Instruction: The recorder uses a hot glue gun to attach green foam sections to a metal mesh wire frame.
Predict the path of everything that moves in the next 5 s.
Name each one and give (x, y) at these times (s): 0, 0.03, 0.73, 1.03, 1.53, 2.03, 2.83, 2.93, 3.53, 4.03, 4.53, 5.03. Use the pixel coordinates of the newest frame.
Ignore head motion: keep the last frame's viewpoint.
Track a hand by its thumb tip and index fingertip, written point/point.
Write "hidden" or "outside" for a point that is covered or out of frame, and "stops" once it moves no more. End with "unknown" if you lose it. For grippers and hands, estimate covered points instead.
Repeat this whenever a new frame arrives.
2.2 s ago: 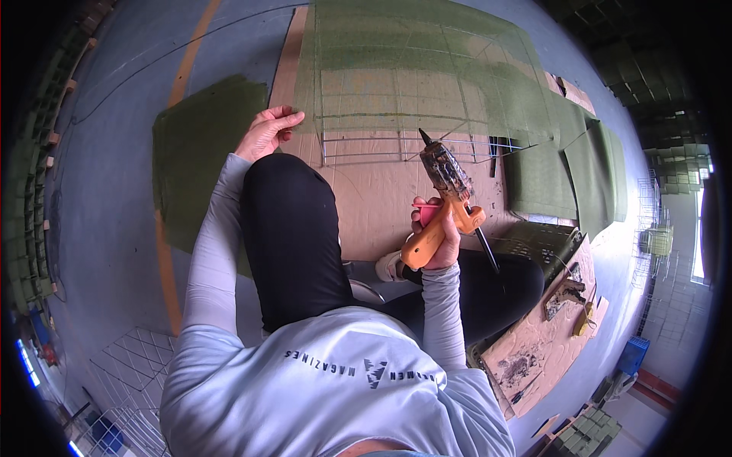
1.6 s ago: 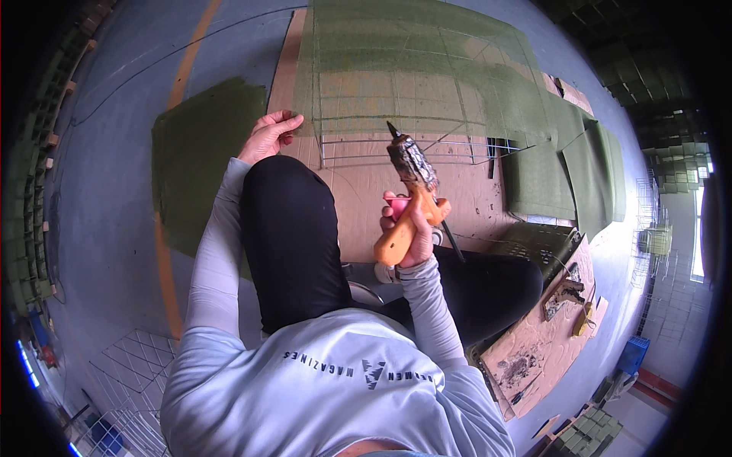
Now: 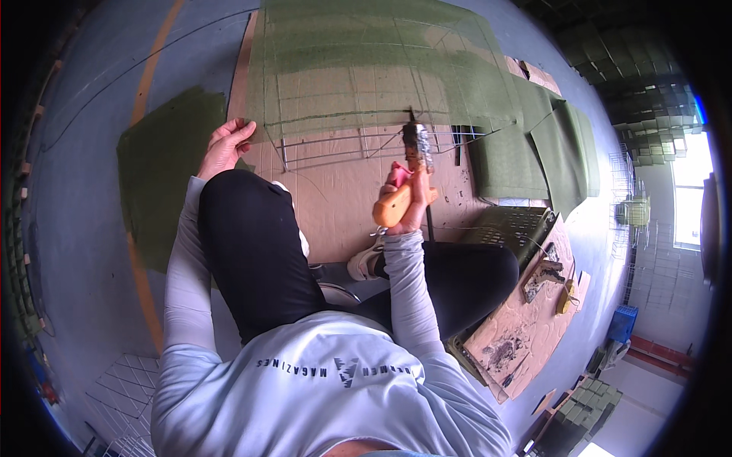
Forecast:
orange hot glue gun: (415, 171) (411, 172) (332, 176) (319, 179) (355, 175) (318, 178) (442, 170) (435, 167) (454, 168) (396, 163) (325, 174) (322, 175)
metal wire frame: (368, 97) (369, 98) (356, 95) (356, 95) (354, 95) (361, 97) (374, 98) (376, 98) (379, 99) (372, 96) (363, 95) (356, 95)
right hand: (429, 173)/(404, 164) (423, 172)/(398, 165) (335, 180)/(320, 184) (321, 182)/(309, 188) (360, 181)/(345, 179) (317, 180)/(303, 183) (445, 167)/(429, 160) (436, 167)/(419, 162) (456, 166)/(443, 161) (391, 167)/(377, 167) (320, 183)/(311, 184) (317, 184)/(309, 183)

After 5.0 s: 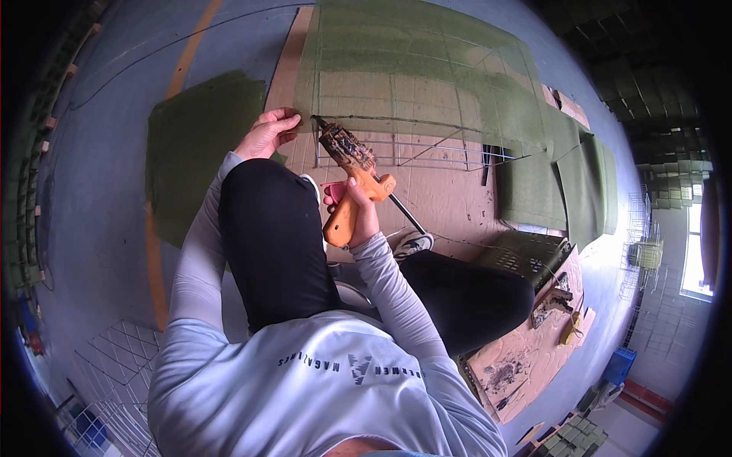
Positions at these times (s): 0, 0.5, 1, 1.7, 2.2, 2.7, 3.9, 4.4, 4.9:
orange hot glue gun: (358, 174) (361, 174) (362, 176) (367, 169) (368, 169) (364, 169) (492, 189) (495, 187) (515, 188)
green mesh sheet: (414, 73) (414, 71) (415, 73) (417, 74) (417, 74) (417, 73) (427, 77) stops
metal wire frame: (400, 102) (400, 101) (400, 103) (402, 104) (402, 103) (402, 102) (415, 105) stops
right hand: (352, 181)/(343, 180) (359, 181)/(351, 178) (357, 185)/(350, 180) (362, 176)/(356, 173) (361, 178)/(353, 175) (359, 174)/(352, 173) (489, 184)/(479, 179) (486, 182)/(473, 178) (507, 181)/(497, 177)

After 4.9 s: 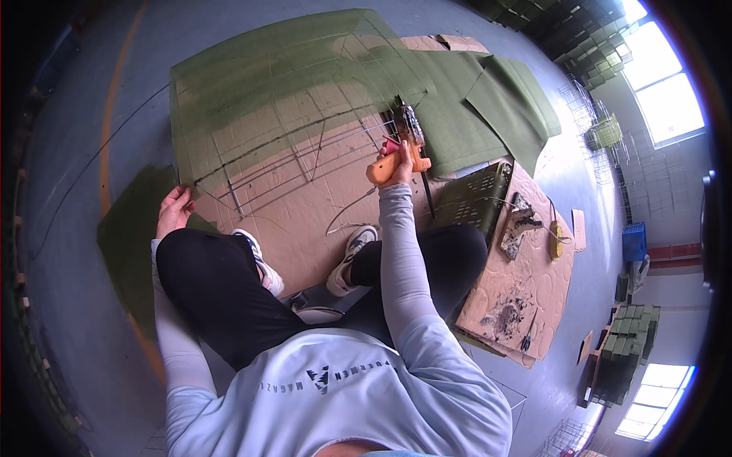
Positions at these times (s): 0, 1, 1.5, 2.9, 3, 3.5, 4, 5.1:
orange hot glue gun: (411, 144) (533, 142) (521, 255) stops
green mesh sheet: (292, 90) (290, 90) (269, 106) (279, 96) stops
metal wire frame: (298, 120) (300, 120) (283, 144) (291, 125) (289, 128) (293, 129) (284, 130) (285, 125)
white power cord: (347, 210) (347, 210) (347, 210) hidden hidden (505, 202) (486, 175) (447, 190)
right hand: (404, 141)/(395, 143) (543, 146)/(523, 133) (529, 255)/(520, 250) (383, 178)/(379, 181) (346, 179)/(351, 176) (554, 231)/(551, 231) (435, 179)/(430, 183) (499, 164)/(501, 156)

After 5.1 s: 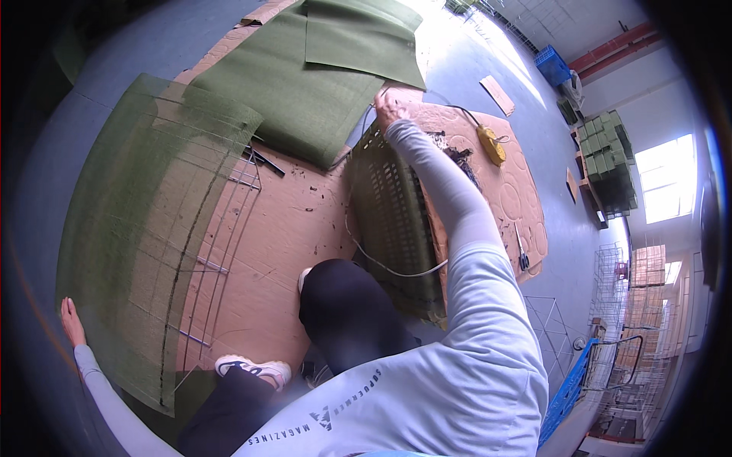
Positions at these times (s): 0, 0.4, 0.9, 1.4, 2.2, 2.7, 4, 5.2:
green mesh sheet: (146, 223) (160, 238) (157, 237) (204, 180) (204, 184) (195, 187) (189, 212) (188, 224)
metal wire frame: (172, 231) (183, 248) (177, 242) (216, 186) (217, 187) (208, 191) (201, 205) (198, 215)
white power cord: (349, 194) (352, 239) (396, 288) stops
left hand: (68, 300)/(64, 297) (61, 280)/(58, 279) (57, 282)/(62, 289) (160, 359)/(158, 352) (154, 276)/(151, 278) (148, 285)/(158, 286) (217, 306)/(234, 318) (111, 347)/(126, 358)
right hand: (383, 113)/(380, 101) (342, 183)/(345, 181) (189, 232)/(189, 252) (275, 100)/(286, 100) (323, 157)/(331, 136) (272, 136)/(283, 125) (309, 148)/(308, 153) (285, 125)/(286, 130)

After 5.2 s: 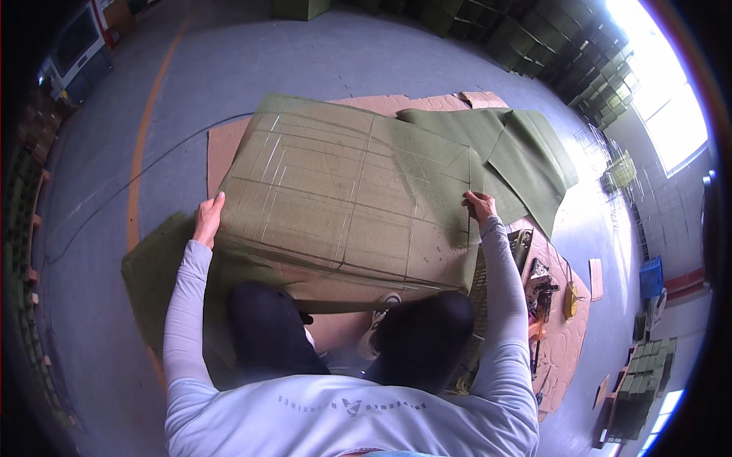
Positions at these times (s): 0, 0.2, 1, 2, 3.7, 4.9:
green mesh sheet: (349, 192) (347, 196) (337, 198) (348, 194) (329, 207) (311, 188)
metal wire frame: (352, 194) (355, 199) (342, 204) (348, 201) (334, 213) (328, 197)
left hand: (220, 192)/(218, 212) (214, 197)/(212, 205) (358, 113)/(338, 126) (290, 101)/(274, 112) (194, 122)/(201, 129) (210, 126)/(208, 133)
right hand: (467, 191)/(464, 194) (481, 188)/(490, 187) (425, 134)/(432, 127) (420, 135)/(428, 133) (481, 145)/(468, 152) (436, 129)/(441, 133)

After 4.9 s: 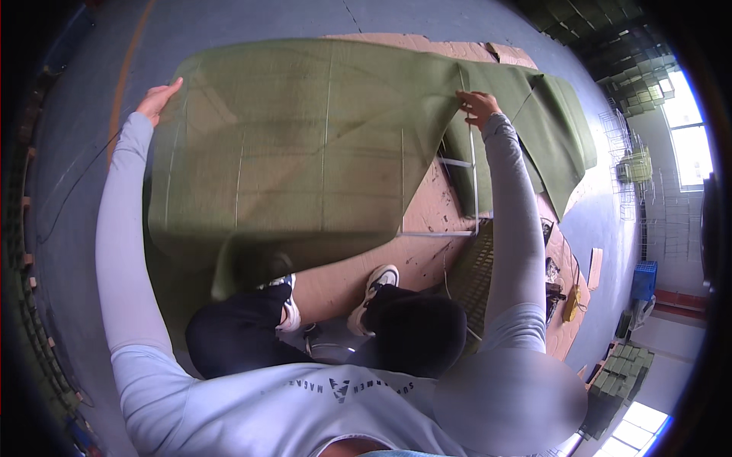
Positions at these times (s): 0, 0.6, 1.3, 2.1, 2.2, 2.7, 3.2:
green mesh sheet: (303, 149) (309, 162) (332, 211) (336, 191) (314, 185) (330, 188) (324, 187)
metal wire frame: (325, 158) (329, 165) (329, 203) stops
left hand: (179, 79)/(179, 85) (207, 262)/(180, 252) (330, 299)/(320, 285) (185, 180)/(192, 179) (144, 180)/(145, 178) (167, 159)/(165, 164) (166, 166)/(164, 164)
right hand: (467, 89)/(471, 94) (353, 218)/(360, 169) (405, 220)/(415, 187) (474, 234)/(471, 234) (471, 226)/(466, 227) (488, 199)/(489, 206) (481, 218)/(480, 220)

